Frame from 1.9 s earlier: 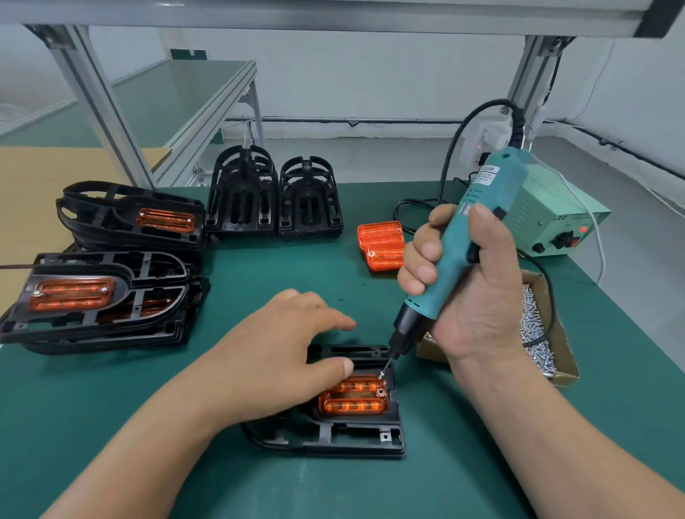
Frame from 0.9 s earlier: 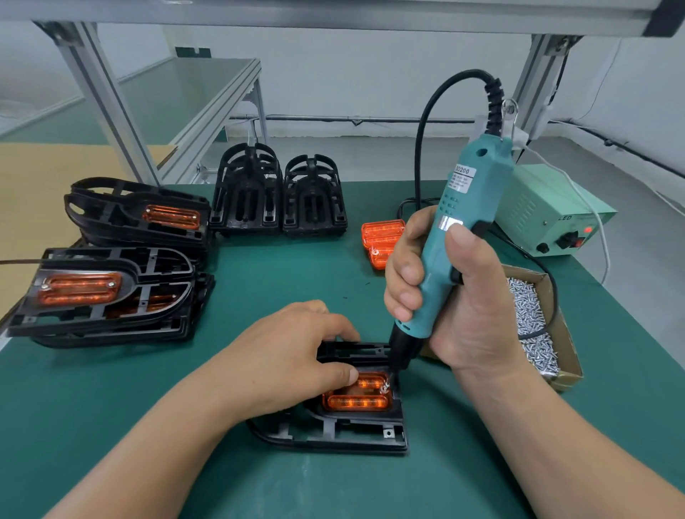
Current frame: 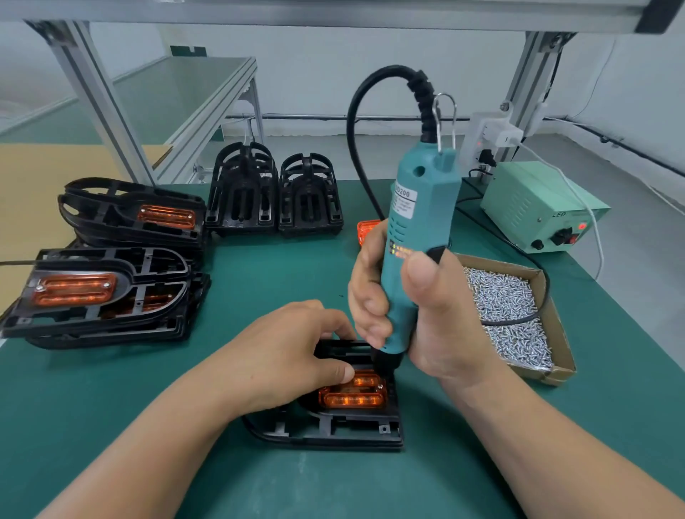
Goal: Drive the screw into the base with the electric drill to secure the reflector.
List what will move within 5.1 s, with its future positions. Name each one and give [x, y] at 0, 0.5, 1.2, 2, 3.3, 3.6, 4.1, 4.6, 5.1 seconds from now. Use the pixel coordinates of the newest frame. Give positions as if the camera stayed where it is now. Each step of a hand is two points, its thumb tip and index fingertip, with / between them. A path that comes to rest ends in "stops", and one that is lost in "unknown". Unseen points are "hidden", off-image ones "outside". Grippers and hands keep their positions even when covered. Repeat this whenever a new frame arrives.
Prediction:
teal electric screwdriver: [414, 246] [452, 230] [559, 238] [568, 249] [494, 246] [500, 245] [507, 241] [501, 243] [501, 243]
small silver screw: [381, 385] [409, 388] stops
left hand: [355, 368]/[354, 337] [356, 372]/[356, 339] [410, 325]/[403, 315] [438, 328]/[445, 331] [364, 302]/[382, 290] [368, 295]/[382, 294] [384, 329]/[398, 311] [389, 337]/[402, 313] [386, 335]/[400, 313]
right hand: [389, 257]/[356, 259] [420, 256]/[371, 238] [594, 199]/[557, 209] [605, 214]/[573, 224] [514, 203]/[482, 215] [530, 201]/[496, 210] [541, 198]/[504, 208] [529, 199]/[493, 211] [526, 202]/[493, 213]

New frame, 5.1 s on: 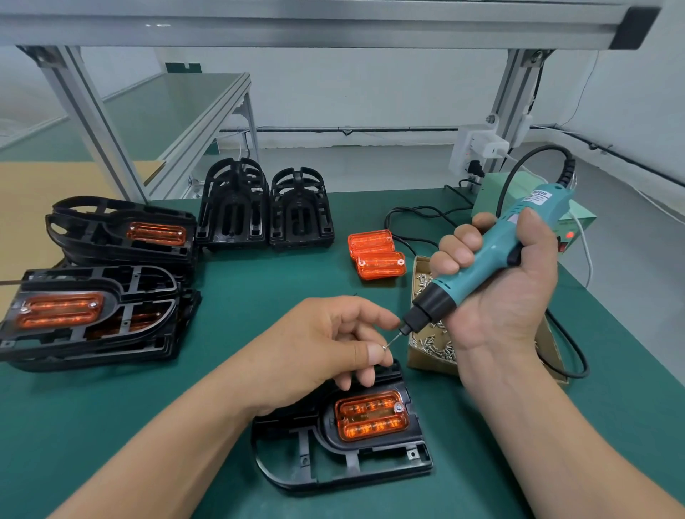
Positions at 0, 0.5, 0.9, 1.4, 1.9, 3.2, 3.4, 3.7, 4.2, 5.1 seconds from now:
teal electric screwdriver: [488, 256] [487, 255] [492, 250] [479, 255] [439, 267] [386, 269] [385, 269] [369, 267] [364, 273] [485, 246]
small silver screw: [385, 346] [387, 347] [385, 346] [388, 348] [358, 392] [344, 412] [343, 415] stops
left hand: [376, 350]/[390, 327] [376, 350]/[390, 328] [377, 350]/[387, 328] [377, 353]/[386, 329] [322, 323]/[340, 316] [354, 362]/[346, 375] [351, 373]/[345, 376] [351, 374]/[344, 382] [339, 367]/[344, 388] [342, 348]/[350, 355]
right hand: [511, 214]/[479, 226] [511, 213]/[476, 225] [515, 212]/[480, 223] [500, 213]/[466, 227] [445, 227]/[414, 240] [368, 266]/[333, 267] [367, 264]/[335, 266] [362, 267]/[322, 269] [344, 274]/[316, 283] [515, 205]/[476, 217]

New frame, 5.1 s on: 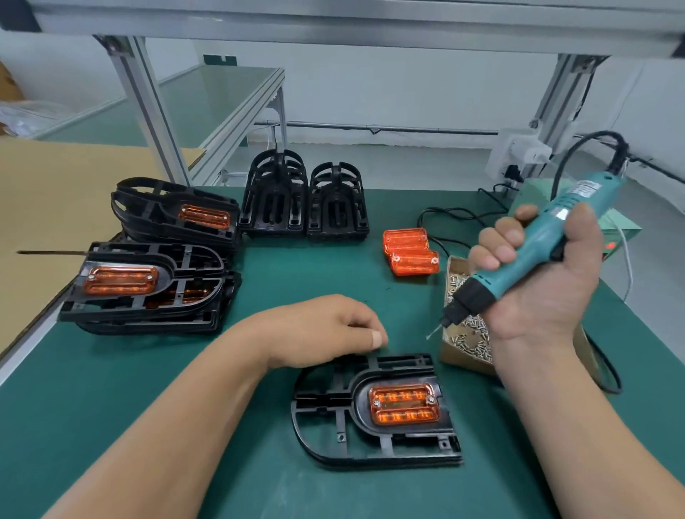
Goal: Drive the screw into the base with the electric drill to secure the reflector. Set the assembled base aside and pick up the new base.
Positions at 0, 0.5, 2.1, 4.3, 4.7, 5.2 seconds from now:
teal electric screwdriver: [530, 248] [566, 254] hidden hidden [539, 257] [540, 256]
black plastic base with orange reflector: [376, 411] [376, 411] hidden [153, 269] stops
left hand: [377, 337]/[383, 344] [411, 309]/[420, 309] unknown
right hand: [564, 209]/[523, 219] [601, 215]/[563, 224] unknown

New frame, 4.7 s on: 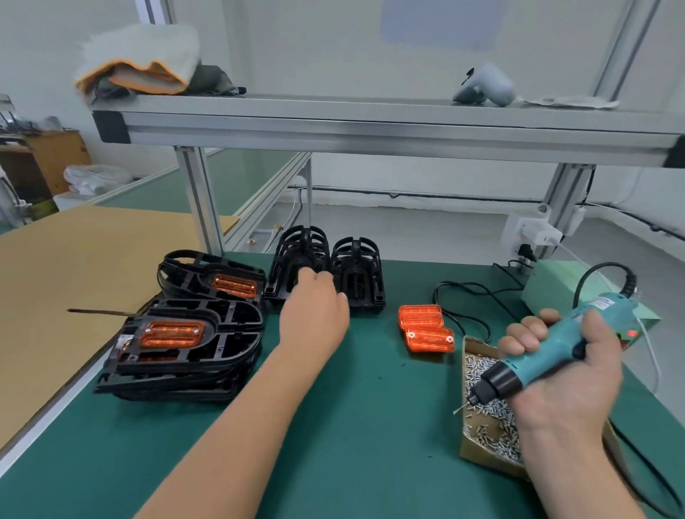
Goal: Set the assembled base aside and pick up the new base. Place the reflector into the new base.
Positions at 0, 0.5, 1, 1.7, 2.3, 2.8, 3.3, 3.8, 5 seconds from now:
black plastic base: [299, 262] [303, 260] [338, 284] [367, 378] [378, 447] [409, 481] stops
orange reflector: [430, 339] [430, 339] [430, 339] [430, 339] [430, 339] [430, 339] [430, 339] [426, 333] [403, 469]
left hand: [333, 291]/[325, 288] [314, 279]/[309, 278] [349, 303]/[345, 285] [377, 334]/[381, 318] [370, 384]/[327, 391] [398, 359]/[377, 341] [424, 346]/[418, 324] [423, 340]/[419, 309] [405, 472]/[418, 450]

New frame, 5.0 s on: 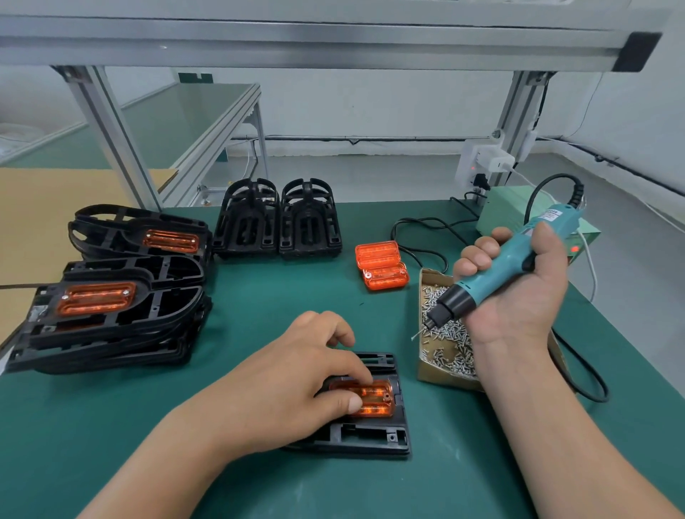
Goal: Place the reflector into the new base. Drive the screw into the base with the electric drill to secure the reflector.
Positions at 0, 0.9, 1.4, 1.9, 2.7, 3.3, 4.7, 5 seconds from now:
teal electric screwdriver: [505, 265] [558, 262] [582, 276] [578, 274] [576, 273] [492, 272] [505, 269] [505, 269]
left hand: [363, 400]/[376, 379] [380, 362]/[389, 330] [490, 351]/[488, 317] [475, 335]/[491, 335] [439, 298]/[436, 302] [371, 329]/[385, 321] [391, 356]/[394, 343] [393, 361]/[398, 348]
right hand: [529, 227]/[497, 237] [594, 227]/[558, 235] [633, 245]/[596, 253] [621, 251]/[595, 258] [617, 241]/[586, 252] [515, 229]/[482, 241] [531, 228]/[497, 239] [531, 228]/[497, 239]

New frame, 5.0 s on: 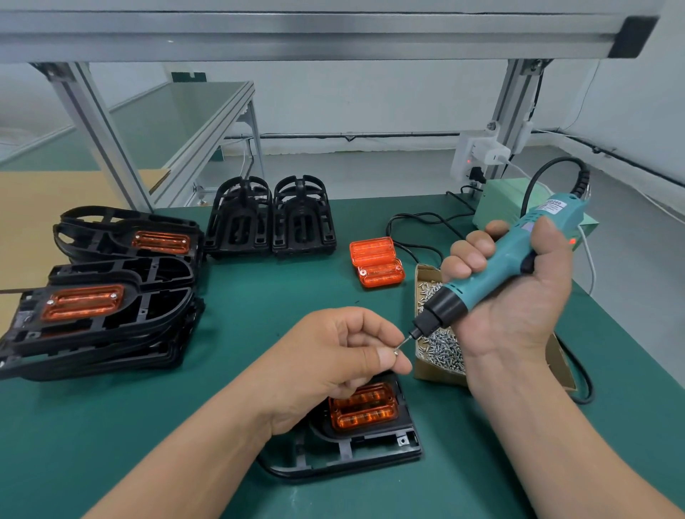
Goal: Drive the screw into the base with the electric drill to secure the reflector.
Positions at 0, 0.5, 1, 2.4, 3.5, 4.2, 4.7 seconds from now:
teal electric screwdriver: [501, 263] [501, 263] [497, 261] [456, 265] [433, 269] [480, 258] [484, 267]
small silver screw: [396, 350] [396, 349] [396, 352] [392, 391] hidden hidden [389, 400]
left hand: [388, 360]/[393, 346] [389, 357]/[395, 344] [399, 360]/[394, 344] [376, 381]/[362, 346] [375, 380]/[362, 348] [372, 376]/[359, 354] [331, 315]/[354, 298]
right hand: [527, 221]/[492, 232] [528, 221]/[493, 233] [521, 221]/[486, 234] [451, 234]/[427, 248] [406, 272]/[386, 278] [474, 231]/[440, 238] [503, 228]/[469, 235]

